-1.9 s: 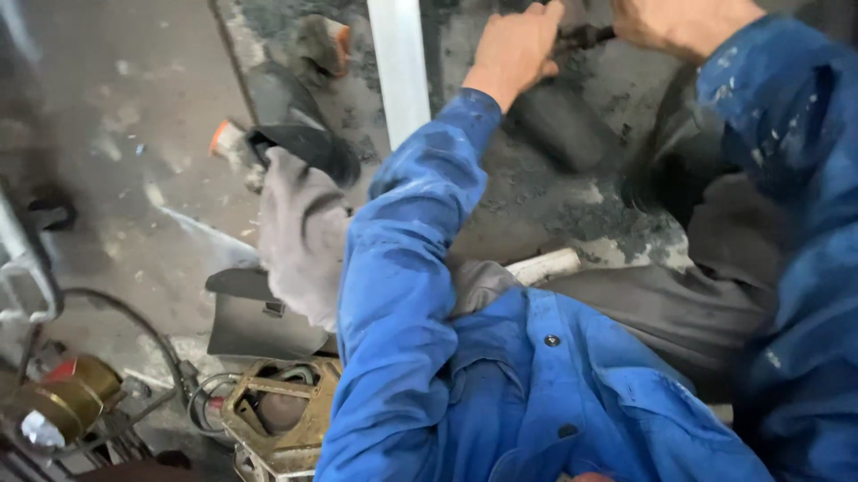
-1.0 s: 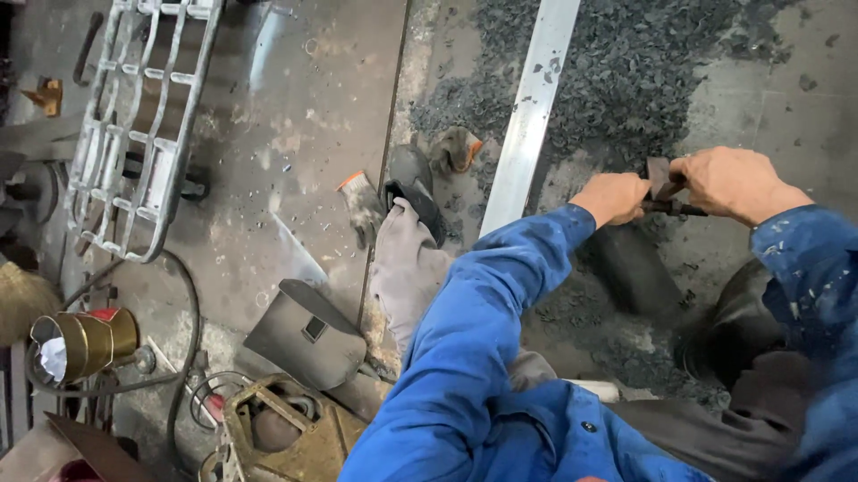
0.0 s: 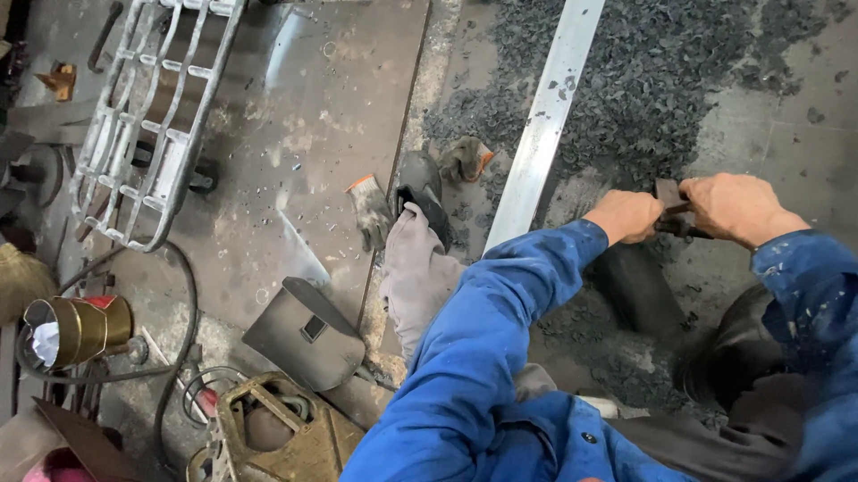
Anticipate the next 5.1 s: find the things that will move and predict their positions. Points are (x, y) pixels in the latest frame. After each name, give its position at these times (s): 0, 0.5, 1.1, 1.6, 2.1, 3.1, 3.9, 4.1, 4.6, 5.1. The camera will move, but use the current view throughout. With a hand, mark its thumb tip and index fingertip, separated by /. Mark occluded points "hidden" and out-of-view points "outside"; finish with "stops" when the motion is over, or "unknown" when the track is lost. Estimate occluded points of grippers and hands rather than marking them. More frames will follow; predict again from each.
rusty metal wrench: (680, 208) (683, 208) (682, 210) hidden hidden hidden (699, 190) (698, 190) (695, 189) hidden
metal block clamp with bolt: (669, 206) (670, 208) (669, 208) (660, 215) (652, 222) (653, 212) (655, 207) stops
left hand: (650, 231)/(650, 212) (650, 234)/(651, 213) (648, 237)/(647, 210) (662, 241)/(663, 218) (636, 236)/(633, 212) (633, 229)/(627, 217) (635, 229)/(629, 211) stops
right hand: (691, 214)/(695, 201) (709, 211)/(707, 203) (711, 210)/(700, 203) (707, 217)/(692, 201) (678, 205)/(682, 202) (685, 207)/(684, 200) (719, 217)/(717, 207) (720, 217)/(716, 206) (709, 215)/(703, 210) (711, 215)/(706, 208)

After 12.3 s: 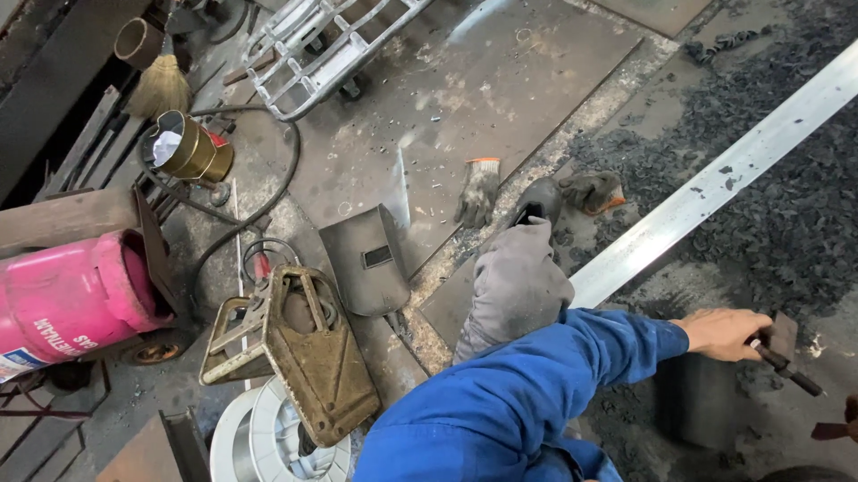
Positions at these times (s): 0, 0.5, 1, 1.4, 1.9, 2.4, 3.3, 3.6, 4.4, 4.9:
rusty metal wrench: hidden (842, 425) (846, 423) (848, 425) (844, 421) (848, 421) (840, 420) (838, 421) (851, 406) (835, 380)
left hand: (765, 354)/(769, 332) (771, 340)/(767, 317) (771, 337)/(771, 313) (768, 349)/(776, 313) (777, 343)/(773, 311) (769, 347)/(776, 322) (770, 341)/(770, 319) (766, 341)/(766, 317) (768, 347)/(772, 319) (765, 359)/(780, 322)

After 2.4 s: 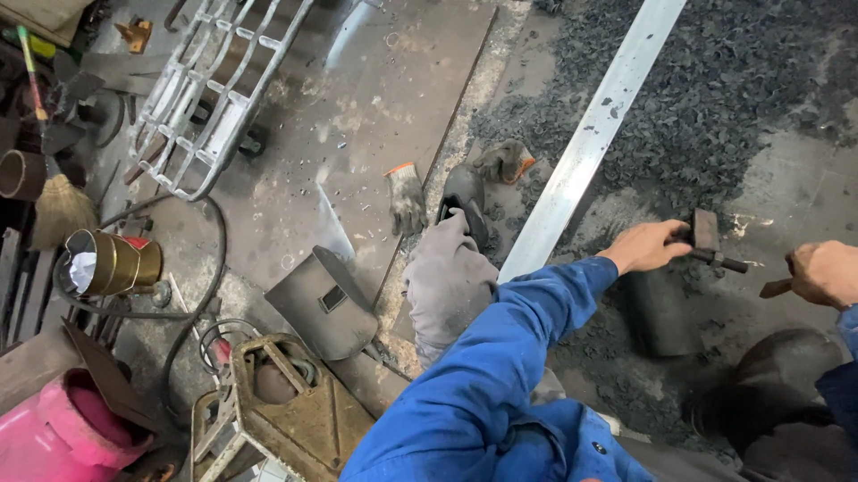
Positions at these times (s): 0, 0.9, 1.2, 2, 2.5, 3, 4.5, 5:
rusty metal wrench: (779, 287) (774, 288) (771, 289) (772, 274) (751, 257) (746, 257) (747, 261) (764, 248)
right hand: (773, 288)/(802, 275) (785, 282)/(800, 277) (791, 282)/(796, 276) (757, 276)/(789, 262) (765, 257)/(778, 246) (763, 254)/(771, 239) (764, 265)/(766, 245) (764, 265)/(766, 245)

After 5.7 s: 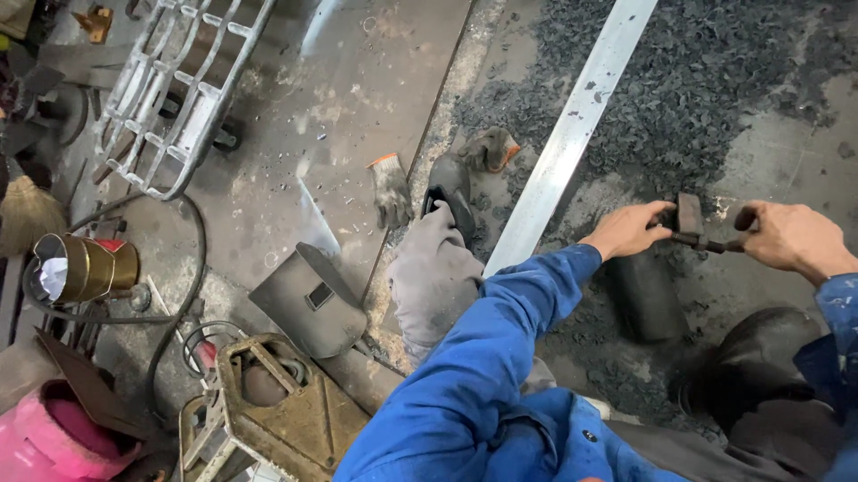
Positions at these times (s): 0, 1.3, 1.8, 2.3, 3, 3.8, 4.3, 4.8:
rusty metal wrench: (735, 245) (734, 226) (733, 233) (734, 236) (733, 250) (731, 252) (721, 239) (726, 236)
right hand: (740, 242)/(744, 224) (739, 244)/(736, 230) (740, 246)/(738, 235) (745, 253)/(740, 239) (731, 253)/(732, 239) (729, 253)/(729, 242) stops

